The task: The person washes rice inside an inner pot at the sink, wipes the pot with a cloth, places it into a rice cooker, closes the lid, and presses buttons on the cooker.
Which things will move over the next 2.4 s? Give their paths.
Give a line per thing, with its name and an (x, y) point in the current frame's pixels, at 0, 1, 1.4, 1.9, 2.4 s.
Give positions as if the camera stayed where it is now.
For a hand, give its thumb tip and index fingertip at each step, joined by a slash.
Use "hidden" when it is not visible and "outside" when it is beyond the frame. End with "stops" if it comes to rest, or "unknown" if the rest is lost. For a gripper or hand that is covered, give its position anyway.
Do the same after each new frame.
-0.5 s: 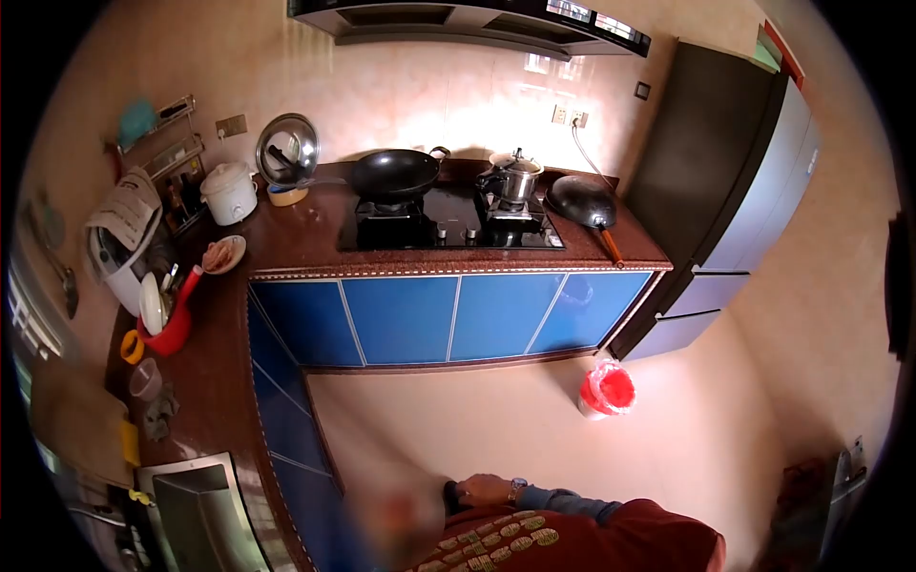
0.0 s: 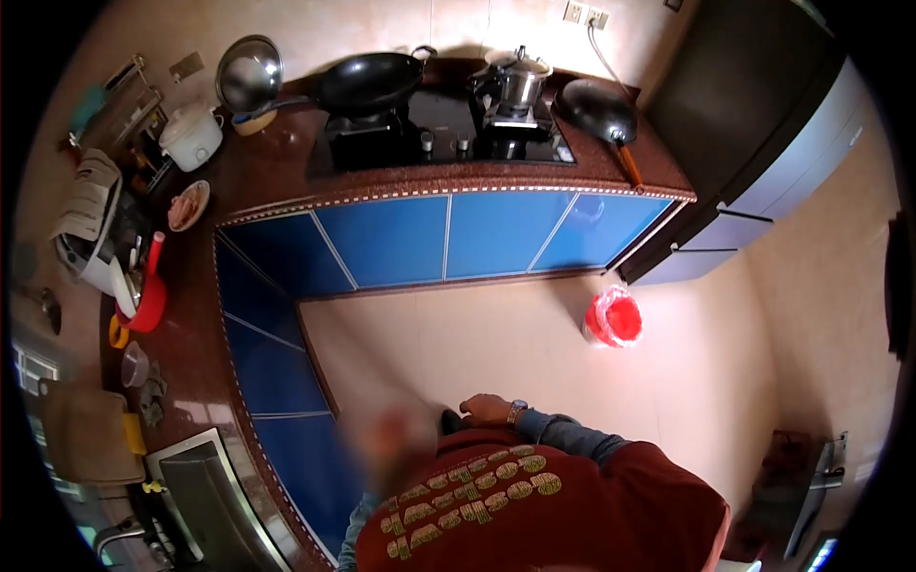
left hand: (393, 429)/(399, 422) (274, 373)/(276, 379) (235, 371)/(240, 376) (214, 348)/(221, 352) (213, 351)/(220, 355)
right hand: (463, 423)/(468, 416) (413, 368)/(420, 370) (341, 317)/(344, 322) (202, 209)/(207, 217) (203, 208)/(204, 214)

